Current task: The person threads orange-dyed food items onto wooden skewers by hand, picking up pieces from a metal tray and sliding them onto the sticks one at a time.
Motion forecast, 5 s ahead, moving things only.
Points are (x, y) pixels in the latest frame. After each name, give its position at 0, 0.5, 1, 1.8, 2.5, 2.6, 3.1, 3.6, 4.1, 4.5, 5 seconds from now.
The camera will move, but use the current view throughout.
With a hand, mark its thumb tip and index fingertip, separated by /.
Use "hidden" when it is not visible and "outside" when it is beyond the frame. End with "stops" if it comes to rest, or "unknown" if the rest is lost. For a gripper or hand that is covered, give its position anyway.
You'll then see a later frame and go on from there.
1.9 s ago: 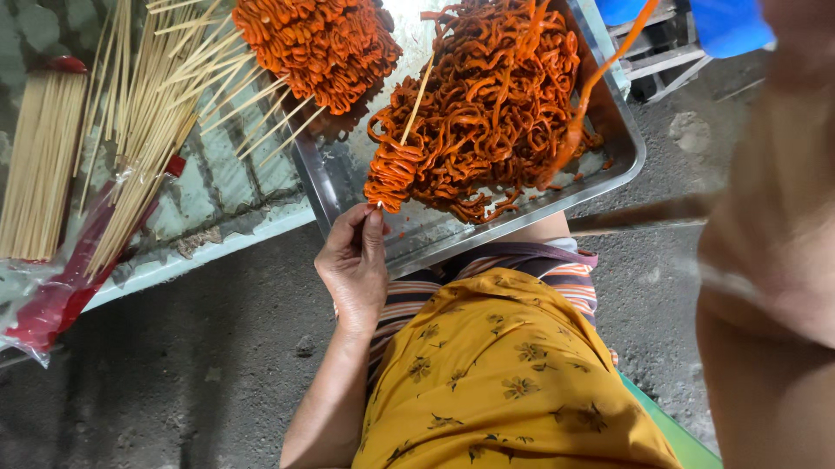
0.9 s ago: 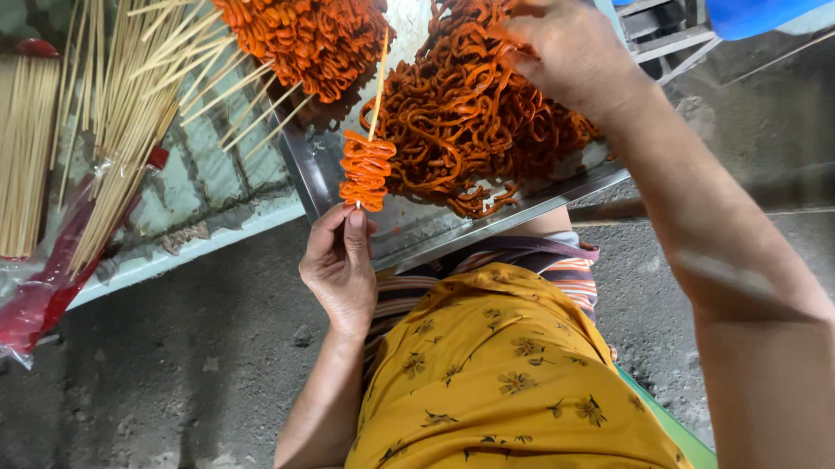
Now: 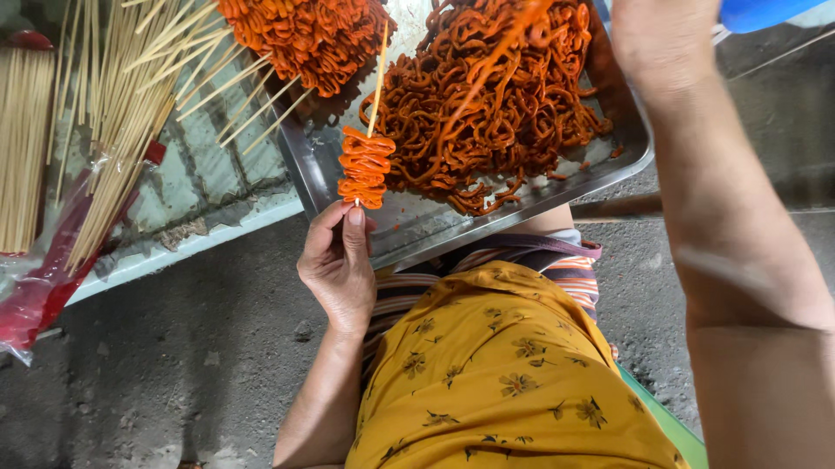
wooden skewer with coiled orange food: (370, 130) (368, 132) (364, 132) (378, 131) (431, 155) (442, 161) (467, 170) (467, 170) (459, 169) (461, 169) (450, 181)
orange-dyed food strand: hidden (493, 66) (533, 72) (517, 140) (525, 127) (528, 123) (535, 126) (538, 134) (531, 121) (534, 118) (533, 130)
left hand: (357, 215)/(354, 203) (360, 218)/(356, 204) (359, 212)/(352, 202) (367, 212)/(360, 199) (391, 222)/(386, 211) (394, 224)/(392, 215) (418, 224)/(411, 213) (415, 223)/(409, 211) (408, 222)/(402, 209) (410, 220)/(402, 209) (394, 235)/(392, 222)

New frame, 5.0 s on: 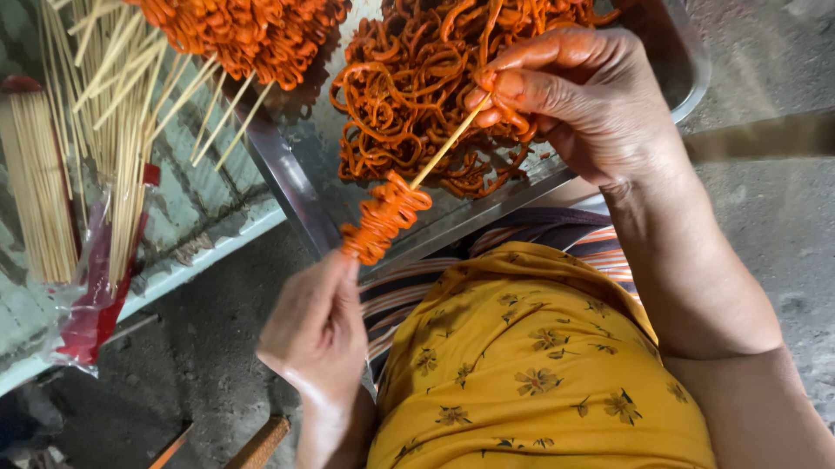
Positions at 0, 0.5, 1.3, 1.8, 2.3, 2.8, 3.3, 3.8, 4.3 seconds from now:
orange-dyed food strand: (504, 108) (497, 126) (481, 101) (485, 99) (484, 113) (472, 100) (483, 107) (479, 117) (471, 120)
left hand: (354, 261)/(347, 249) (374, 272)/(359, 258) (360, 255)/(351, 247) (360, 253)/(352, 246) (346, 246)/(336, 237) (354, 250)/(342, 242) (360, 250)/(351, 242) (355, 253)/(346, 246) (373, 259)/(362, 249)
right hand: (513, 88)/(502, 67) (499, 113)/(484, 95) (528, 83)/(530, 58) (511, 95)/(499, 78) (498, 110)/(492, 92) (515, 99)/(507, 71) (519, 84)/(513, 67) (511, 99)/(502, 80) (503, 91)/(491, 79)

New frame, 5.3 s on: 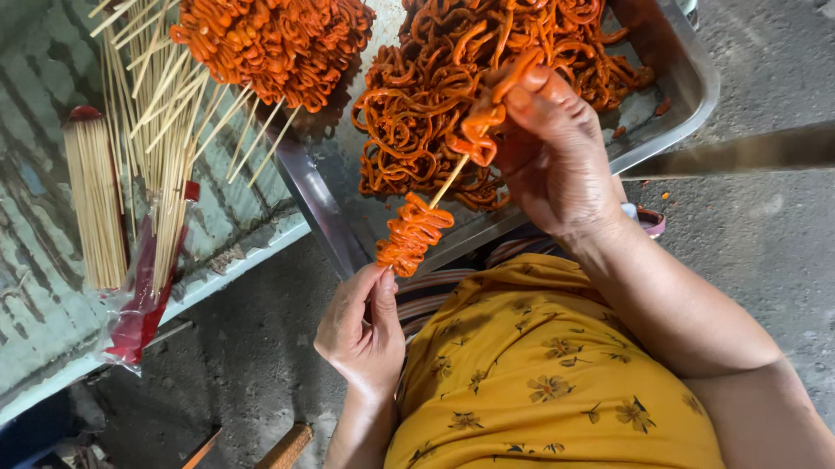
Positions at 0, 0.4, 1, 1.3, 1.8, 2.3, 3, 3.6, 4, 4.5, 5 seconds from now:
wooden skewer with coiled orange food: (432, 203) (436, 204) (433, 202) (436, 205) (426, 211) (416, 215) (419, 212) (420, 204) (421, 209) (427, 213) (437, 209)
orange-dyed food strand: (483, 124) (486, 129) (487, 127) (490, 130) (492, 149) (482, 162) (475, 150) (471, 148) (474, 150) (478, 154) (483, 153)
left hand: (388, 274)/(380, 263) (393, 270)/(385, 262) (386, 270)/(377, 261) (391, 279)/(378, 270) (370, 270)/(361, 259) (354, 265)/(344, 255) (364, 267)/(355, 260) (364, 261)/(356, 254) (369, 269)/(359, 259) (371, 269)/(364, 261) (388, 277)/(380, 265)
right hand: (525, 93)/(513, 90) (516, 101)/(514, 101) (516, 121)/(488, 106) (511, 127)/(495, 124) (524, 139)/(498, 136) (501, 167)/(487, 164) (516, 121)/(502, 110) (516, 136)/(514, 114) (513, 137)/(508, 116) (508, 150)/(502, 128) (512, 146)/(503, 125)

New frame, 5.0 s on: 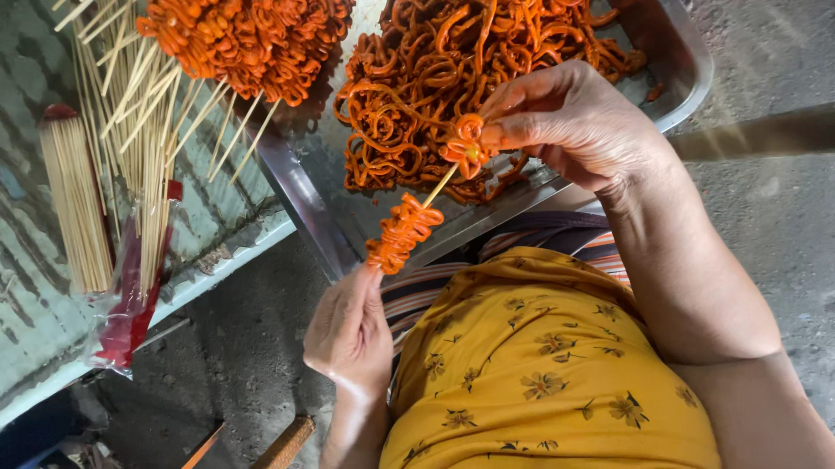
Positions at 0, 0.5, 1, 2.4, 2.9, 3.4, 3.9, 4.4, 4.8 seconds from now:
orange-dyed food strand: (468, 145) (446, 138) (448, 141) (452, 151) (462, 140) (455, 140) (461, 139) (452, 140) (449, 150)
right hand: (498, 136)/(488, 114) (500, 114)/(474, 132) (486, 130)/(475, 107) (493, 131)/(491, 118) (465, 141)/(450, 124) (470, 191)/(441, 127) (474, 154)/(465, 119) (485, 134)/(474, 115) (480, 131)/(469, 121)

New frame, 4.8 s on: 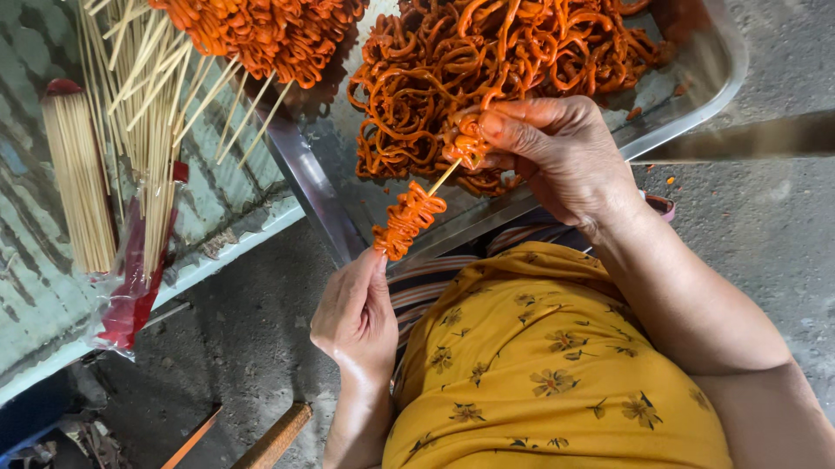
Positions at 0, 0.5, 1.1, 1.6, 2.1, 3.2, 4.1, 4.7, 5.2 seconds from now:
wooden skewer with coiled orange food: (429, 193) (431, 194) (424, 198) (415, 203) (428, 198) stops
orange-dyed food strand: (468, 141) (463, 145) (462, 149) (451, 154) (469, 145) (462, 148) (461, 137) (457, 134) (459, 142)
left hand: (380, 259)/(371, 250) (380, 266)/(371, 256) (373, 269)/(364, 260) (363, 273)/(352, 263) (370, 271)/(359, 262) (365, 270)/(355, 262) (374, 266)/(364, 257) stops
right hand: (501, 123)/(490, 112) (489, 144)/(481, 122) (527, 108)/(522, 78) (495, 151)/(480, 129) (522, 113)/(515, 94) (503, 132)/(503, 102) (523, 106)/(508, 102) (510, 115)/(500, 90) (512, 126)/(504, 98)

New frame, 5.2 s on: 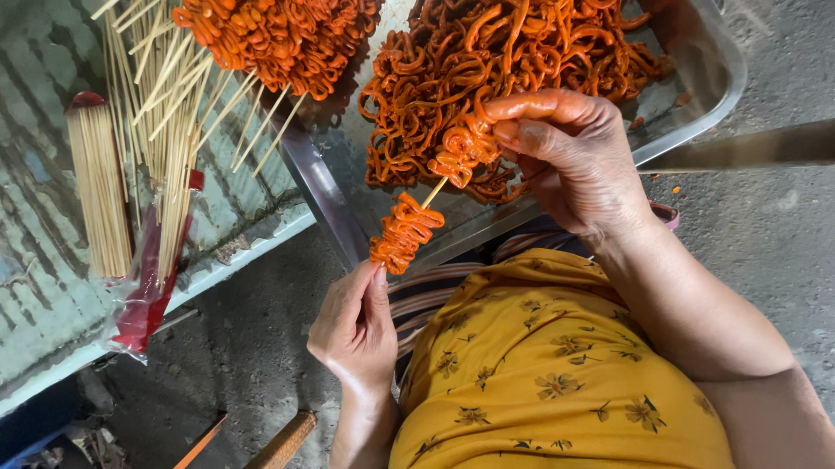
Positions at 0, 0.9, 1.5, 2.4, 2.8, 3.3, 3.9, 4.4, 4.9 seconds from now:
left hand: (380, 269)/(369, 260) (385, 250)/(376, 242) (385, 253)/(377, 248) (379, 263)/(366, 253) (390, 261)/(381, 254) (375, 268)/(364, 259) (376, 267)/(367, 256) (377, 268)/(369, 260) (381, 262)/(370, 249)
right hand: (517, 132)/(509, 105) (491, 133)/(483, 108) (460, 152)/(456, 125) (491, 125)/(483, 126) (488, 138)/(477, 132) (498, 133)/(480, 109) (516, 119)/(506, 93) (500, 125)/(497, 101) (525, 113)/(535, 52)

